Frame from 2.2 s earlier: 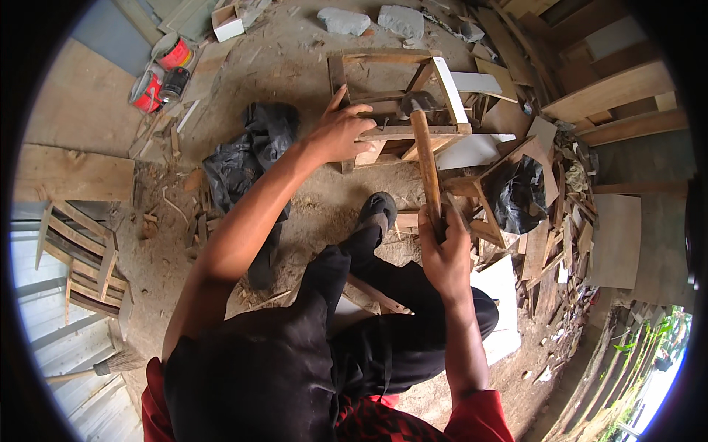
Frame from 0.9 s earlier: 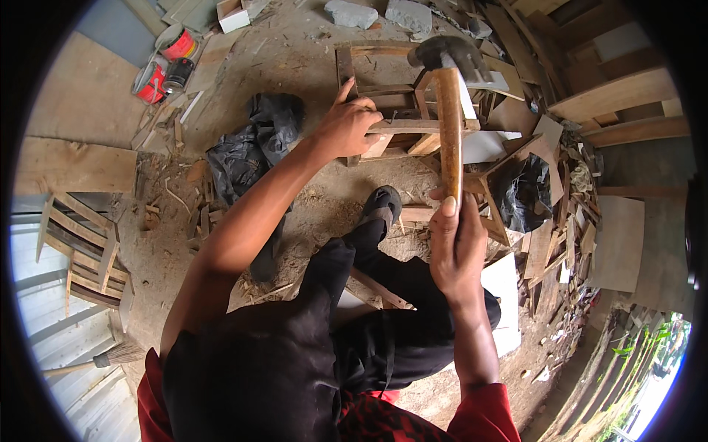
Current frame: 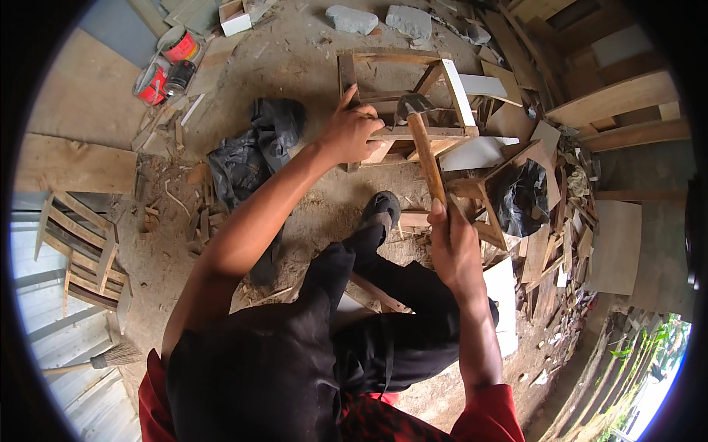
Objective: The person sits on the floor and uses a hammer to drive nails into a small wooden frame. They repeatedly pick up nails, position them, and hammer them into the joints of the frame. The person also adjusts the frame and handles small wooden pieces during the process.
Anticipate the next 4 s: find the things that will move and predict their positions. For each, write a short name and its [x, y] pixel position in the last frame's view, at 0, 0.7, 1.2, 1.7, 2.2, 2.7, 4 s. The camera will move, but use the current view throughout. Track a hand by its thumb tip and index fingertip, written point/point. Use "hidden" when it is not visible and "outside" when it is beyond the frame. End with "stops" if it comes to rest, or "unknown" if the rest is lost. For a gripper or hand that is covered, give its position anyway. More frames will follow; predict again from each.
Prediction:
claw hammer with wooden handle: [427, 158] [436, 159] [456, 140] [436, 157] [430, 161] [433, 156] [437, 148]
right hand: [439, 207]/[441, 222] [447, 203]/[447, 217] [455, 205]/[439, 221] [437, 215]/[438, 230] [428, 213]/[436, 223] [440, 207]/[440, 220] [440, 209]/[440, 226]

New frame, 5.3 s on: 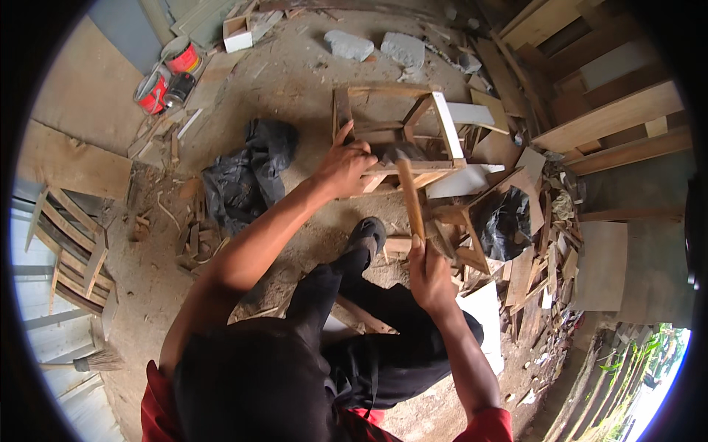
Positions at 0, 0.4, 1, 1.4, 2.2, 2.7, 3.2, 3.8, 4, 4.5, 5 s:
claw hammer with wooden handle: [410, 197] [398, 194] [413, 172] [483, 156] [472, 193] [406, 204] [446, 198] [406, 211] [436, 220] [413, 248] [397, 230]
left hand: [370, 179]/[368, 163] [363, 176]/[362, 159] [365, 179]/[361, 165] [366, 180]/[362, 166] [368, 183]/[365, 168] [369, 185]/[365, 172] [370, 188]/[367, 172] [369, 191]/[367, 174] [365, 192]/[363, 173] [364, 190]/[360, 175] [361, 191]/[355, 173]
right hand: [417, 243]/[420, 247] [404, 234]/[408, 247] [414, 237]/[418, 252] [442, 245]/[439, 246] [439, 250]/[431, 255] [421, 247]/[419, 262] [432, 254]/[425, 266] [408, 250]/[411, 263] [430, 255]/[425, 265] [414, 265]/[412, 279] [399, 249]/[381, 264]

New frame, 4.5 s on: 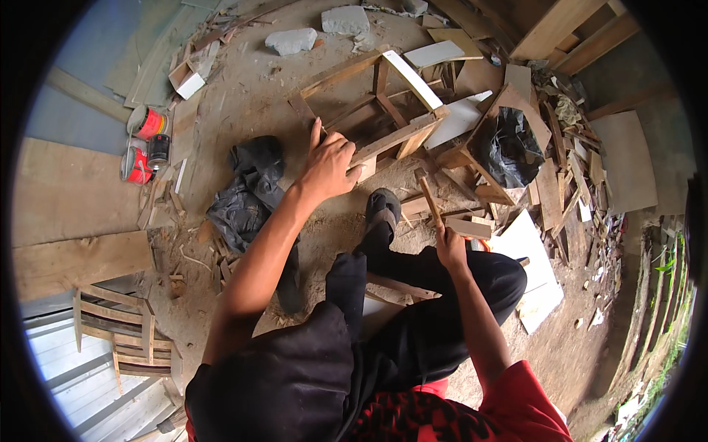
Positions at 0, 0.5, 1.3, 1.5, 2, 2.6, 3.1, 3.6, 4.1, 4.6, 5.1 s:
claw hammer with wooden handle: [431, 206] [403, 195] [403, 189] [417, 216] [432, 221] [423, 222] [428, 223] [423, 222] [403, 174] [386, 151] [413, 185]
small wooden frame with white panel: [371, 118] [370, 119] [370, 118] [370, 109] [355, 94] [350, 91] [357, 91] [348, 89] [353, 93] stops
left hand: [357, 169]/[348, 155] [354, 171]/[342, 156] [358, 168]/[342, 152] [364, 134]/[343, 126] [285, 40]/[313, 59] [280, 41]/[282, 50] [331, 96]/[315, 99] [322, 88]/[299, 94] [339, 82]/[315, 54] [341, 87]/[321, 65] [332, 83]/[312, 51]
right hand: [438, 223]/[441, 236] [411, 213]/[397, 234] [410, 213]/[401, 236] [422, 240]/[414, 259] [436, 235]/[424, 255] [427, 232]/[418, 250] [430, 233]/[422, 251] [425, 232]/[418, 252] [401, 194]/[393, 217] [376, 168]/[366, 190] [409, 203]/[399, 224]

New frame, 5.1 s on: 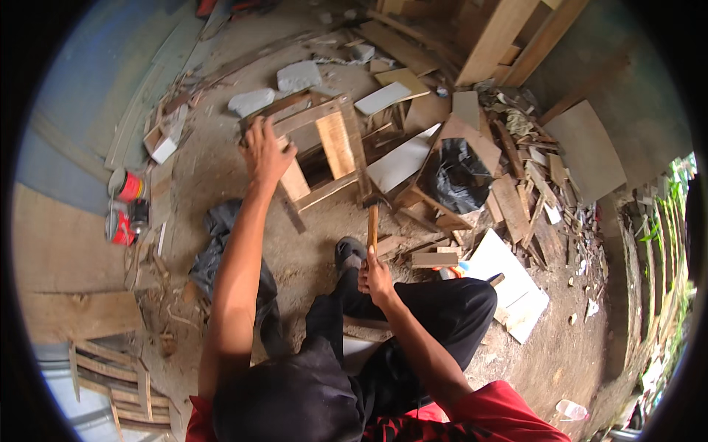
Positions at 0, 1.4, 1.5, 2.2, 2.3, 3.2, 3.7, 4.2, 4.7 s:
claw hammer with wooden handle: [373, 230] [406, 254] [405, 254] [406, 250] [405, 250] [393, 271] stops
small wooden frame with white panel: [311, 155] [308, 158] [307, 159] [307, 157] [306, 158] [312, 166] [318, 183] [307, 161] [306, 159]
left hand: [290, 145]/[270, 118] [293, 147]/[244, 137] [291, 149]/[242, 139] [294, 163]/[250, 153] [294, 164]/[251, 154] [307, 205]/[263, 199] [311, 229]/[273, 226] [278, 188]/[241, 164] [294, 179]/[242, 160]
right hand: [373, 246]/[367, 267] [398, 264]/[404, 273] [397, 264]/[404, 274] [394, 260]/[400, 271] [393, 259]/[399, 268] [332, 197]/[377, 172] [336, 225]/[378, 203] [323, 173]/[362, 141] [321, 169]/[366, 139]

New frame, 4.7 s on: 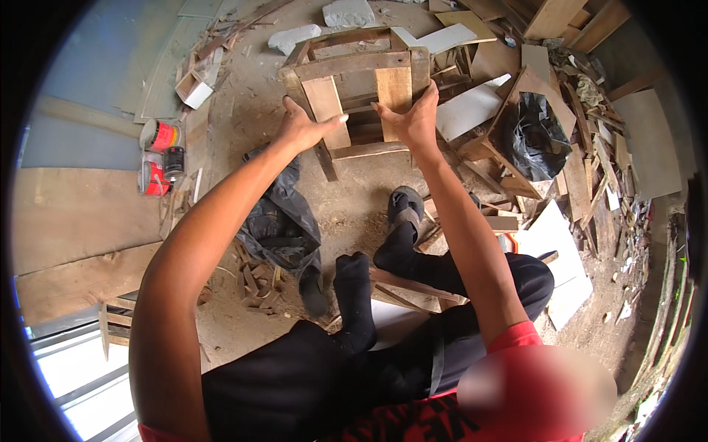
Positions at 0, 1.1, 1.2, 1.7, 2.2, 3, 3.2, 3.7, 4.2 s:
small wooden frame with white panel: [358, 97] [363, 128] [367, 127] [371, 136] [360, 117] [370, 115] [345, 113] [370, 112] [403, 111]
left hand: [343, 119]/[282, 98] [359, 178]/[311, 170] [354, 182]/[310, 168] [351, 171]/[317, 145] [342, 131]/[305, 106] [348, 130]/[286, 99] [320, 119]/[264, 108] [329, 148]/[320, 176] [358, 162]/[366, 165]
right hand: [376, 109]/[430, 79] [395, 193]/[432, 178] [372, 208]/[397, 184] [348, 207]/[362, 166] [343, 195]/[364, 170] [362, 162]/[331, 172] [355, 157]/[330, 158] [409, 129]/[456, 164] [439, 137]/[481, 163]

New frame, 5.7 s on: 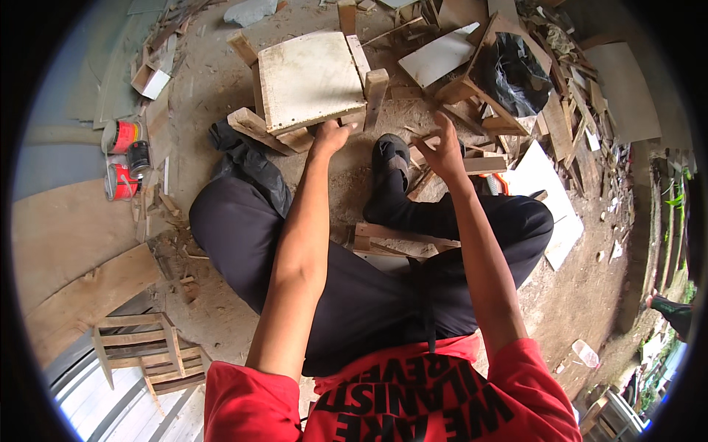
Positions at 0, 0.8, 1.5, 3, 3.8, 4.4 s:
claw hammer with wooden handle: [426, 177] [441, 165] stops
small metal nail: hidden hidden hidden hidden [276, 193] [276, 170]
left hand: [355, 124]/[347, 126] [367, 123]/[357, 118] [340, 154]/[334, 143] [276, 196]/[269, 188] [276, 199]/[270, 195] [274, 162]/[277, 160]
right hand: [416, 141]/[438, 114] [415, 168]/[431, 161] [419, 159]/[430, 157] [379, 186]/[381, 178] [367, 186]/[369, 173] [373, 175]/[373, 168]

